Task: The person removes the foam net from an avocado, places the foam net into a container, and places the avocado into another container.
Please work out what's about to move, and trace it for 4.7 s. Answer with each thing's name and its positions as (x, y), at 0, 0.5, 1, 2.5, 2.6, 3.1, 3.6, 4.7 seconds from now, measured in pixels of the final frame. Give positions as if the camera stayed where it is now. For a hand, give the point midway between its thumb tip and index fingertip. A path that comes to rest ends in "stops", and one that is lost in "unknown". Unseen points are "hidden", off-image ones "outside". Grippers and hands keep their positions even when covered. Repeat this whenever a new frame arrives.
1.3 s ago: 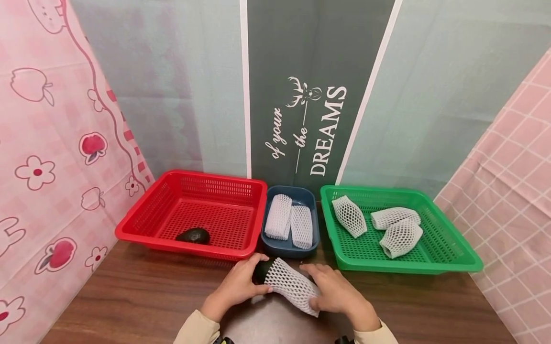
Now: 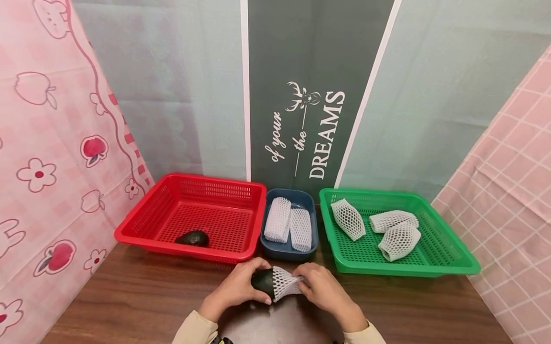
dark green avocado: (266, 282) (255, 282) (256, 283) (230, 269) (229, 269) (228, 263) (223, 238) (217, 240)
white foam net: (286, 284) (306, 278) (305, 281) (289, 226) stops
left hand: (275, 290) (262, 289) (262, 291) (238, 276) (236, 274) (234, 267) (228, 239) (226, 235)
right hand: (302, 284) (321, 281) (322, 282) (309, 219) (308, 222) (304, 229) (289, 237) (274, 247)

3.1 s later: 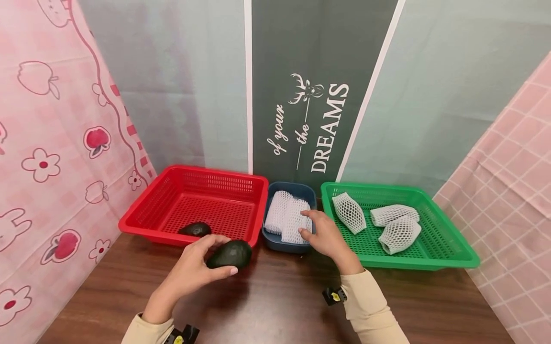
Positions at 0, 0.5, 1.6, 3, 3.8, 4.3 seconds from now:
dark green avocado: (231, 255) (226, 230) (219, 232) stops
left hand: (237, 259) (231, 231) (229, 227) (275, 244) (290, 248) (297, 253)
right hand: (306, 223) (291, 230) (276, 239) (332, 232) (359, 231) (371, 231)

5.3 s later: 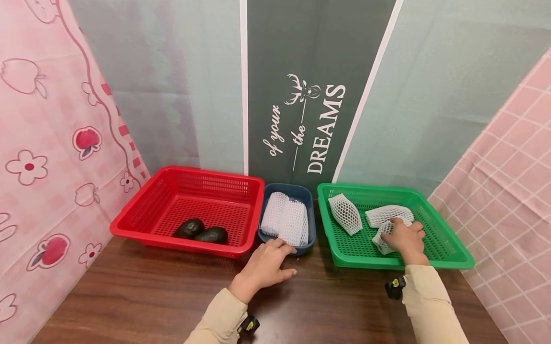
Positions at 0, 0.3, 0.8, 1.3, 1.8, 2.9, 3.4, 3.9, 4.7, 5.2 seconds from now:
dark green avocado: (393, 234) (394, 234) (394, 236) (396, 233) (390, 227) (382, 226) (374, 225) (360, 224) (340, 227) (325, 232)
white foam net: (390, 236) (389, 236) (391, 237) (393, 234) (388, 229) (381, 229) (373, 227) (359, 225) (339, 227) (325, 232)
left hand: (301, 264) (303, 267) (301, 278) (302, 273) (293, 260) (288, 264) (282, 263) (274, 263) (264, 263) (261, 268)
right hand: (397, 229) (394, 229) (391, 234) (392, 230) (392, 218) (389, 221) (382, 222) (369, 222) (347, 226) (331, 233)

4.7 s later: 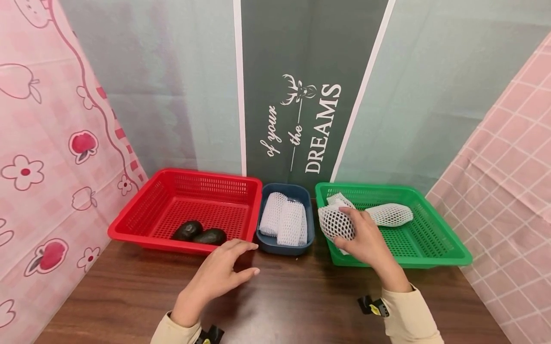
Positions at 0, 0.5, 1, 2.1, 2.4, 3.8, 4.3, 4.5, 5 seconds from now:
dark green avocado: (337, 226) (321, 231) (314, 238) (293, 258) (288, 264) (283, 277) stops
white foam net: (336, 226) (321, 231) (313, 237) (291, 257) (287, 263) (283, 277) stops
left hand: (262, 263) (259, 268) (264, 271) (267, 273) (265, 274) (261, 275) (264, 276) (263, 280) (270, 279)
right hand: (345, 225) (329, 232) (321, 238) (302, 259) (298, 263) (302, 272) (304, 282) (305, 279) (305, 276)

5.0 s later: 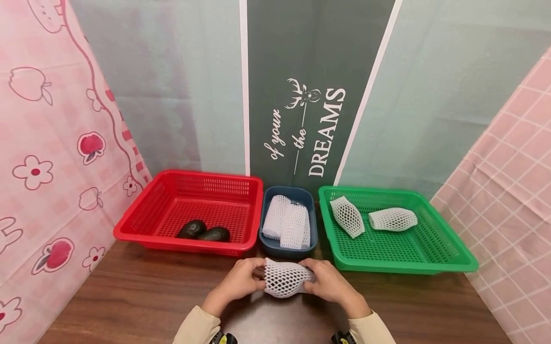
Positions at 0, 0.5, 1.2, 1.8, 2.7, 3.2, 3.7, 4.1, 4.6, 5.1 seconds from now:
dark green avocado: (284, 279) (280, 278) (273, 277) (267, 278) (263, 274) (264, 274) (263, 275) (259, 277) (254, 275) (252, 276)
white foam net: (287, 279) (286, 276) (284, 276) (290, 277) (289, 274) (280, 277) (281, 277) (290, 278) (299, 274) (300, 268)
left hand: (273, 282) (274, 286) (270, 283) (267, 283) (271, 278) (273, 281) (272, 282) (267, 283) (258, 281) (258, 283)
right hand: (308, 279) (309, 281) (308, 281) (315, 280) (302, 276) (294, 279) (295, 279) (302, 279) (312, 277) (314, 271)

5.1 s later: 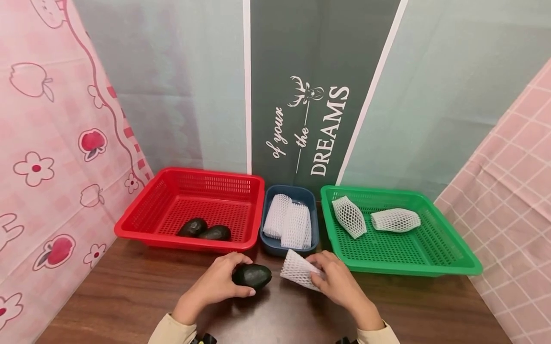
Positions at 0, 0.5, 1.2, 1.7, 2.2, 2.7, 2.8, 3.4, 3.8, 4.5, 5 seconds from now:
dark green avocado: (252, 276) (245, 274) (232, 274) (230, 274) (226, 258) (228, 240) (229, 237) (230, 221) (228, 230) (233, 233) (238, 233)
white foam net: (300, 270) (300, 255) (281, 213) stops
left hand: (258, 283) (249, 280) (237, 280) (234, 281) (231, 261) (231, 243) (232, 240) (234, 224) (234, 227) (247, 236) (255, 236)
right hand: (315, 272) (312, 252) (294, 218) (292, 227) (285, 234) (277, 235) (276, 235) (265, 235) (267, 239) (276, 240) (287, 237)

